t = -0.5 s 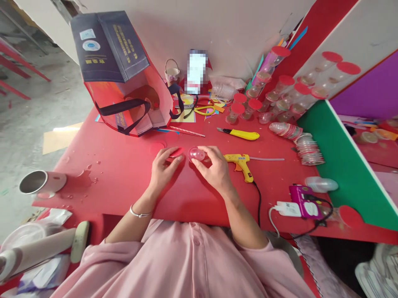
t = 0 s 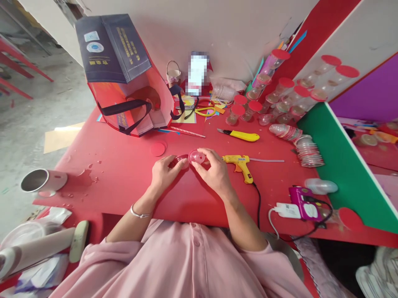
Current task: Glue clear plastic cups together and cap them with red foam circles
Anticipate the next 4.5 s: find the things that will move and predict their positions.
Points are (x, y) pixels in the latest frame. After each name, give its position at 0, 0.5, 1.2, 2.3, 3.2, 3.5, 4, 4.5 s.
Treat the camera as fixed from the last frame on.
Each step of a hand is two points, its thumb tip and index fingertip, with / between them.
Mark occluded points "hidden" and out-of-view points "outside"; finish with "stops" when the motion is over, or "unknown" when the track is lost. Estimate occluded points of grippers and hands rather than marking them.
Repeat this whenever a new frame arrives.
clear plastic cup with filling: (182, 161) (180, 164) (180, 164) (129, 127) (144, 129) (151, 131) stops
clear plastic cup: (197, 157) (193, 163) (186, 158) (185, 164) stops
left hand: (185, 160)/(179, 165) (177, 155)/(173, 162) (185, 168)/(183, 153) (139, 128)/(126, 119) (152, 131)/(147, 125) (153, 133)/(154, 129) stops
right hand: (196, 161)/(197, 151) (191, 166)/(191, 155) (179, 165)/(184, 150) (172, 131)/(170, 128) (169, 140)/(174, 130) (171, 140)/(174, 132) (172, 139)/(174, 134) (171, 142)/(172, 135)

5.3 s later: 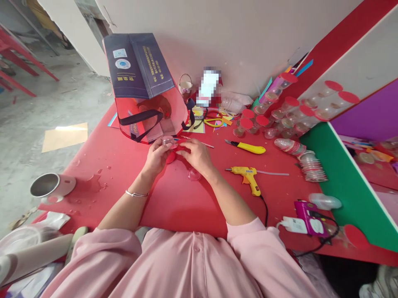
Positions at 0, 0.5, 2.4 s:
clear plastic cup with filling: (169, 142) (169, 143) (142, 130)
left hand: (171, 144)/(171, 140) (173, 146)/(172, 140) (148, 130)/(142, 126)
right hand: (178, 150)/(178, 144) (175, 151)/(179, 146) (164, 115)/(163, 116)

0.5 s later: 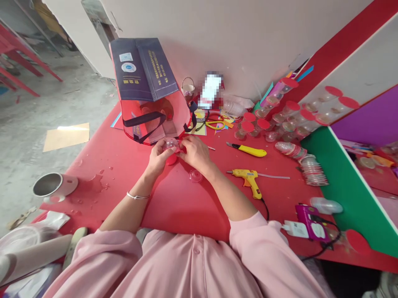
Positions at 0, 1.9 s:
clear plastic cup with filling: (171, 145) (145, 132)
left hand: (176, 148)/(174, 141) (152, 132)/(145, 128)
right hand: (177, 153)/(181, 148) (167, 117)/(165, 118)

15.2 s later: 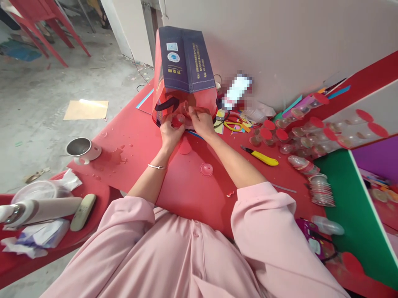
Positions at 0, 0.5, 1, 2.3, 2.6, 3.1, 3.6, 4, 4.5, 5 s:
clear plastic cup with filling: (179, 121) (181, 123) (183, 124) (203, 144) (205, 147) (205, 145) (205, 156) (209, 157) stops
clear plastic cup: (206, 169) (206, 169) (206, 169) (206, 169) (204, 174) (210, 169) (215, 172) stops
navy and orange tote bag: (185, 75) (184, 76) (185, 76) (187, 90) stops
left hand: (183, 126)/(179, 116) (184, 127)/(180, 116) (187, 129)/(184, 119) (204, 150)/(204, 139) (207, 153)/(206, 143) (207, 151)/(205, 142) (204, 159)/(207, 148) (209, 163)/(211, 166) (207, 163)/(207, 165) (209, 163)/(206, 165)
right hand: (189, 109)/(188, 112) (189, 103)/(186, 106) (188, 104)/(190, 99) (212, 179)/(218, 164) (203, 178)/(206, 166) (211, 173)/(211, 163) (218, 177)/(219, 163) (218, 177)/(219, 162) (216, 178)/(217, 164) (216, 178)/(218, 166)

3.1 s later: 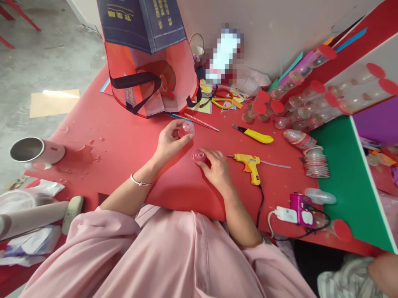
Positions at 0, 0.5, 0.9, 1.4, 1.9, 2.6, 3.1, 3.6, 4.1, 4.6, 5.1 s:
clear plastic cup with filling: (187, 129) (190, 142) (193, 142) (193, 142) (193, 142) (193, 142) (190, 143) (192, 143) (195, 141) (199, 145) (201, 148)
clear plastic cup: (199, 156) (203, 158) (202, 158) (201, 159) (201, 160) (187, 178) stops
left hand: (191, 135)/(188, 126) (190, 145)/(192, 132) (195, 150)/(197, 152) (192, 149)/(192, 152) (194, 150)/(191, 153) (177, 146)/(175, 150) (187, 144)/(186, 138) (195, 147)/(193, 136) (199, 146)/(195, 136) (202, 150)/(200, 140) (205, 155)/(200, 142)
right hand: (199, 160)/(198, 149) (206, 164)/(205, 148) (206, 164)/(205, 147) (204, 165)/(203, 150) (203, 166)/(205, 151) (187, 185)/(188, 169) (216, 160)/(210, 155) (213, 199)/(217, 181) (202, 180)/(202, 162) (244, 209)/(243, 207) (201, 156)/(207, 137)

